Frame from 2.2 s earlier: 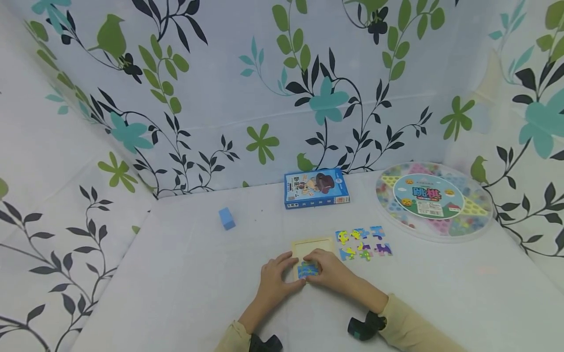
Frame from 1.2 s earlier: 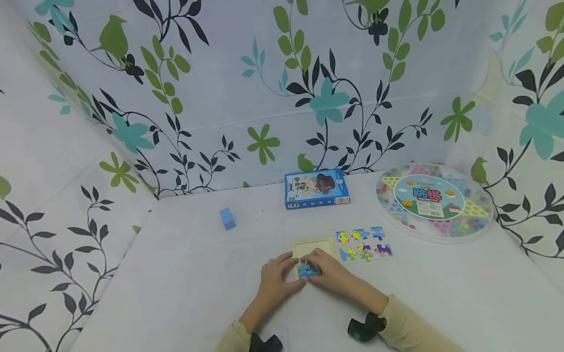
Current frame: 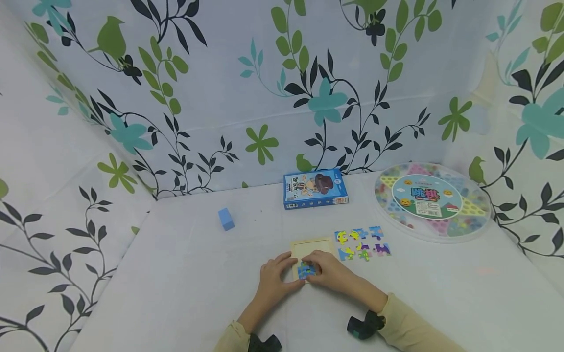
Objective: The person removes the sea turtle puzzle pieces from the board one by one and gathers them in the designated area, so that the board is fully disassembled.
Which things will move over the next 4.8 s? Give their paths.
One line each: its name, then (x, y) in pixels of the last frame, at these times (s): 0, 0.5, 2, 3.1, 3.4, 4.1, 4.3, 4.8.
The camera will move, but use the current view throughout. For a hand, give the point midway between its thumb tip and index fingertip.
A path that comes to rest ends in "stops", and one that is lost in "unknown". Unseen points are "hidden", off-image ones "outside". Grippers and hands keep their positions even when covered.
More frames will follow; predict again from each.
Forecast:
blue corner puzzle piece: (305, 271) (305, 271) (328, 265) (350, 274) stops
right hand: (299, 268) (299, 268) (324, 263) (345, 272) stops

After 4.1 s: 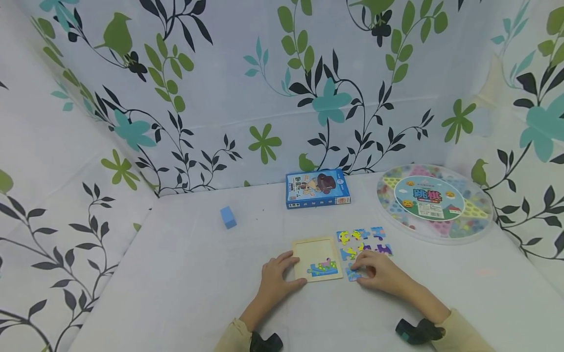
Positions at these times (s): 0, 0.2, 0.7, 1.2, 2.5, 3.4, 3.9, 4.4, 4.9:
right hand: (349, 274) (349, 274) (350, 274) (349, 274) (321, 258) (312, 268) stops

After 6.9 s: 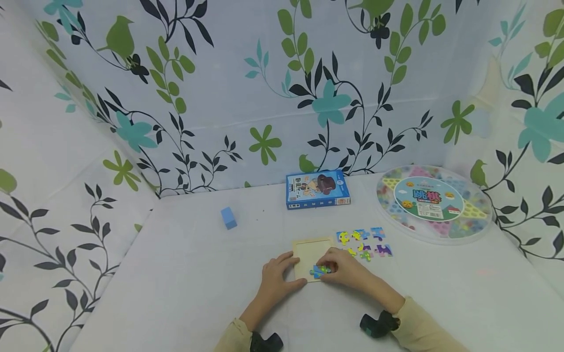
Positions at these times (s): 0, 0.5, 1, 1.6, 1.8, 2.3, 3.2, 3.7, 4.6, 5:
blue and green edge puzzle piece: (320, 271) (329, 263) (344, 258) (367, 266) (371, 269) (373, 272) (373, 272) hidden hidden hidden
right hand: (314, 271) (322, 261) (335, 259) (359, 267) (363, 270) (368, 272) (356, 252) (327, 261) (324, 267) (325, 267)

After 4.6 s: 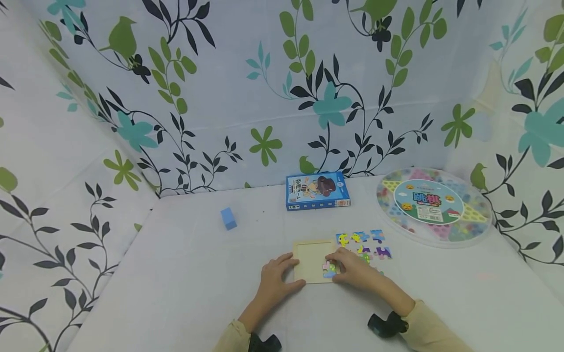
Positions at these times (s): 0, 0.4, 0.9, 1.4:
pink, green and blue corner puzzle piece: (330, 270) (330, 270) (330, 268) (344, 266)
right hand: (323, 269) (324, 268) (325, 268) (338, 264)

